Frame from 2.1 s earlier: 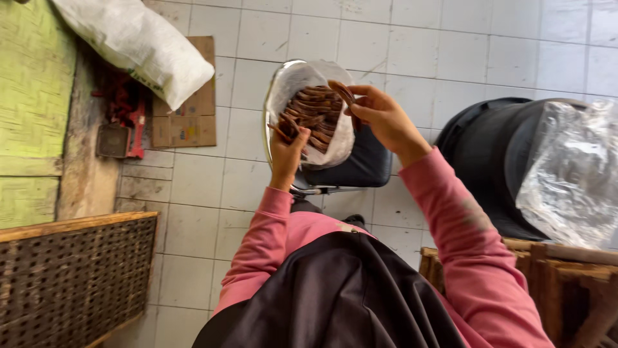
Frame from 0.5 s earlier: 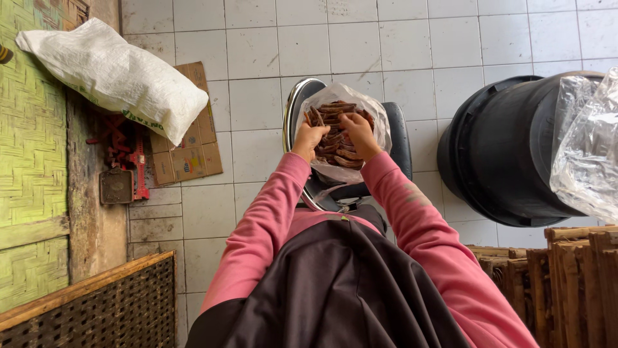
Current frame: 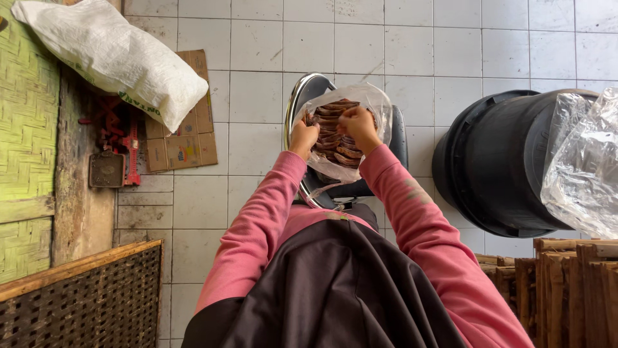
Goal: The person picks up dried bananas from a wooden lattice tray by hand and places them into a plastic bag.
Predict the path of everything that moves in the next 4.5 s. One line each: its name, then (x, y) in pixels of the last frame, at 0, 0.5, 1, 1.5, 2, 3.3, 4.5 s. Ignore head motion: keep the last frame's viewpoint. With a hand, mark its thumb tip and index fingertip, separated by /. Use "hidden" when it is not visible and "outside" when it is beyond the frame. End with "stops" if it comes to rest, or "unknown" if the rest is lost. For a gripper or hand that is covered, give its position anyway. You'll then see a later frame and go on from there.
bunch of dried bananas: (308, 118) (315, 119) (326, 108) (324, 127) hidden (320, 117) hidden
left hand: (317, 124)/(310, 120) (320, 131)/(321, 124) (333, 117)/(331, 111) (324, 142)/(320, 136) (310, 143)/(309, 144) (337, 125)/(323, 116) (312, 153)/(310, 149)
right hand: (340, 116)/(343, 114) (325, 149)/(325, 140) (340, 114)/(338, 106) (326, 153)/(334, 143) (329, 151)/(339, 138) (338, 134)/(335, 132) (333, 155)/(331, 151)

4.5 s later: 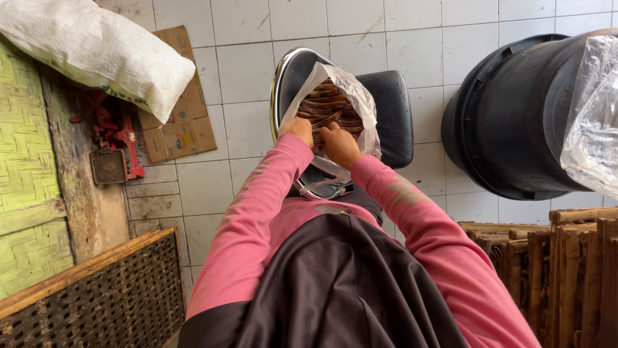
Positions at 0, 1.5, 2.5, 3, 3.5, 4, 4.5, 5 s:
left hand: (304, 140)/(302, 135) (307, 124)/(309, 122) (304, 133)/(304, 133) (309, 140)/(302, 132) (322, 112)/(320, 101) (315, 110)/(310, 95) (322, 114)/(318, 105) (318, 112)/(311, 103)
right hand: (326, 141)/(324, 137) (337, 171)/(340, 170) (329, 149)/(325, 145) (328, 148)/(321, 144) (323, 125)/(329, 107) (337, 125)/(327, 119) (319, 146)/(322, 134) (336, 137)/(325, 115)

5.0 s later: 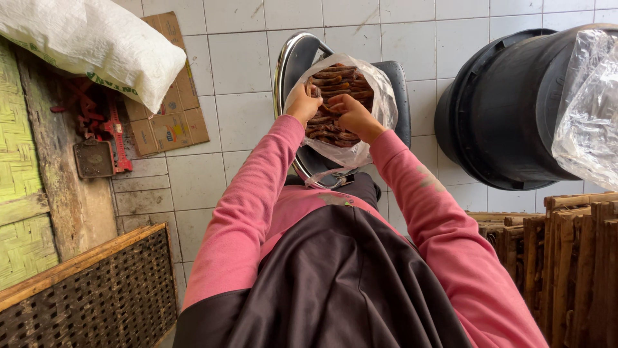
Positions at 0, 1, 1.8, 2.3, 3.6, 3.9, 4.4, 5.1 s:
bunch of dried bananas: (314, 91) (305, 104) hidden hidden hidden hidden hidden hidden
left hand: (321, 100)/(314, 90) (310, 124)/(309, 114) (312, 132)/(318, 116) (313, 137)/(323, 123) outside outside outside outside
right hand: (341, 124)/(330, 102) (327, 136)/(324, 133) (334, 136)/(336, 128) (335, 137)/(334, 136) outside outside outside outside

